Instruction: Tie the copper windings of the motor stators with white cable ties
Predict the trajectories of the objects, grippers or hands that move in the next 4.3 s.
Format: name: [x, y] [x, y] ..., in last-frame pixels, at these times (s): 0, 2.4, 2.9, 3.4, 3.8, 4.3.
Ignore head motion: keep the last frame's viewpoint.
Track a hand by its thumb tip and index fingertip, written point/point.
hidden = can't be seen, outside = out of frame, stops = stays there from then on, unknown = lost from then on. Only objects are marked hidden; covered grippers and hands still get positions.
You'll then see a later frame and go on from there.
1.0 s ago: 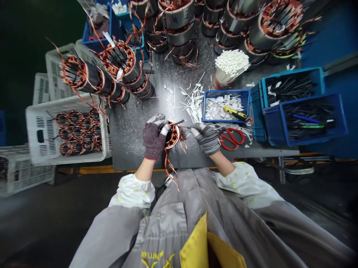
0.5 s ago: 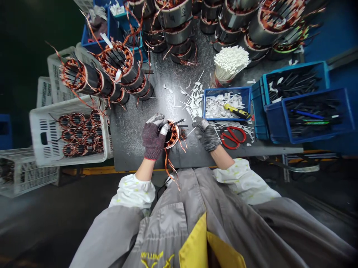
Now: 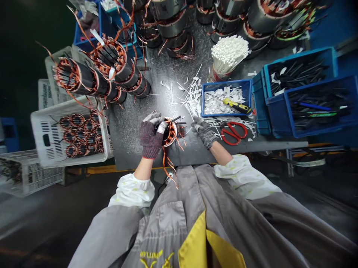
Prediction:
copper-wound motor stator: [168, 132] [155, 132] [127, 130] stops
left hand: [162, 124]/[162, 119] [169, 142]/[163, 132] [143, 134]/[137, 127] [146, 134]/[139, 122] [149, 126]/[143, 113] [152, 127]/[140, 112]
right hand: [191, 124]/[190, 119] [184, 95]/[180, 98] [169, 136]/[167, 129] [170, 136]/[173, 136] [163, 128]/[170, 130] [160, 129]/[161, 120]

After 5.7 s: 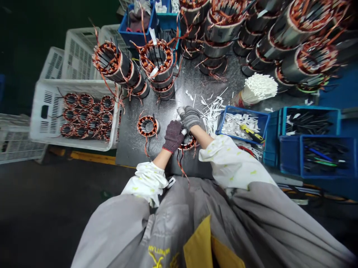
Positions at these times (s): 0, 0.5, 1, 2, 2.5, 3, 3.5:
copper-wound motor stator: [187, 138] [185, 135] [141, 124] stops
left hand: [186, 128]/[185, 125] [191, 148]/[187, 143] [154, 133]/[149, 125] [185, 144]/[183, 142] [182, 142]/[180, 137] [182, 142]/[181, 137] [175, 137]/[174, 130]

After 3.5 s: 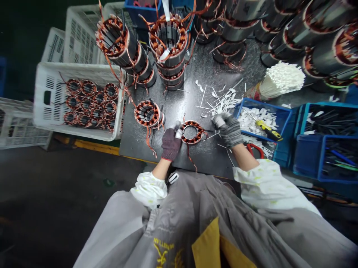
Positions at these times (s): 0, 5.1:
copper-wound motor stator: [191, 132] [121, 80]
copper-wound stator with white label: [168, 38] [200, 124]
left hand: [181, 130]/[181, 122] [187, 135]/[200, 133]
right hand: [211, 117]/[207, 119] [318, 104]/[319, 112]

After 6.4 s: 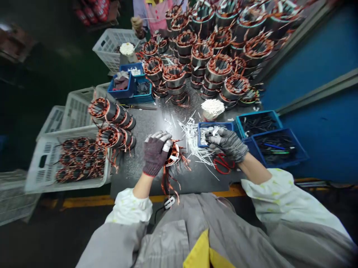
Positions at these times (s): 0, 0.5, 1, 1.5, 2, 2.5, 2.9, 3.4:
bunch of black sleeves: [211, 135] [168, 133] [164, 135] [158, 135] [160, 135] [160, 135] [161, 135] [163, 134]
left hand: [168, 142]/[170, 136] [170, 136]/[169, 131] [164, 136]/[163, 133] [158, 136]/[155, 133] [160, 136]/[158, 133] stops
right hand: [206, 140]/[209, 137] [192, 142]/[195, 140] [187, 137]/[184, 135] [193, 135]/[190, 134] [190, 149]/[189, 150] [191, 149]/[189, 150] [183, 151]/[181, 150] unknown

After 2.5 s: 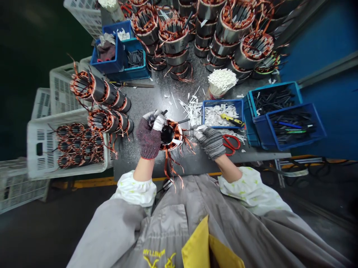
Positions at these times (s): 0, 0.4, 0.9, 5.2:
left hand: [161, 116]/[157, 113] [162, 117]/[157, 113] [163, 116]/[157, 113] [166, 126]/[164, 123]
right hand: [196, 131]/[193, 132] [186, 133]/[184, 133] unknown

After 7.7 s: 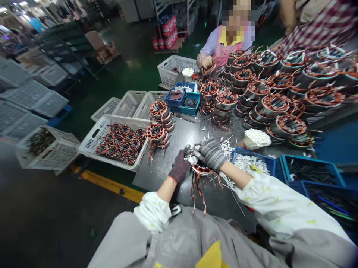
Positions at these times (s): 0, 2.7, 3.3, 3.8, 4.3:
copper-wound stator with white label: [202, 162] [178, 150] stops
left hand: [195, 159]/[190, 148] [198, 157]/[197, 148] [200, 148]/[199, 150] [207, 154]/[205, 152] [211, 173]/[207, 165]
right hand: [192, 151]/[195, 151] [231, 133]/[223, 138] [211, 158]/[211, 158] [207, 138]/[208, 140] [226, 142]/[224, 146]

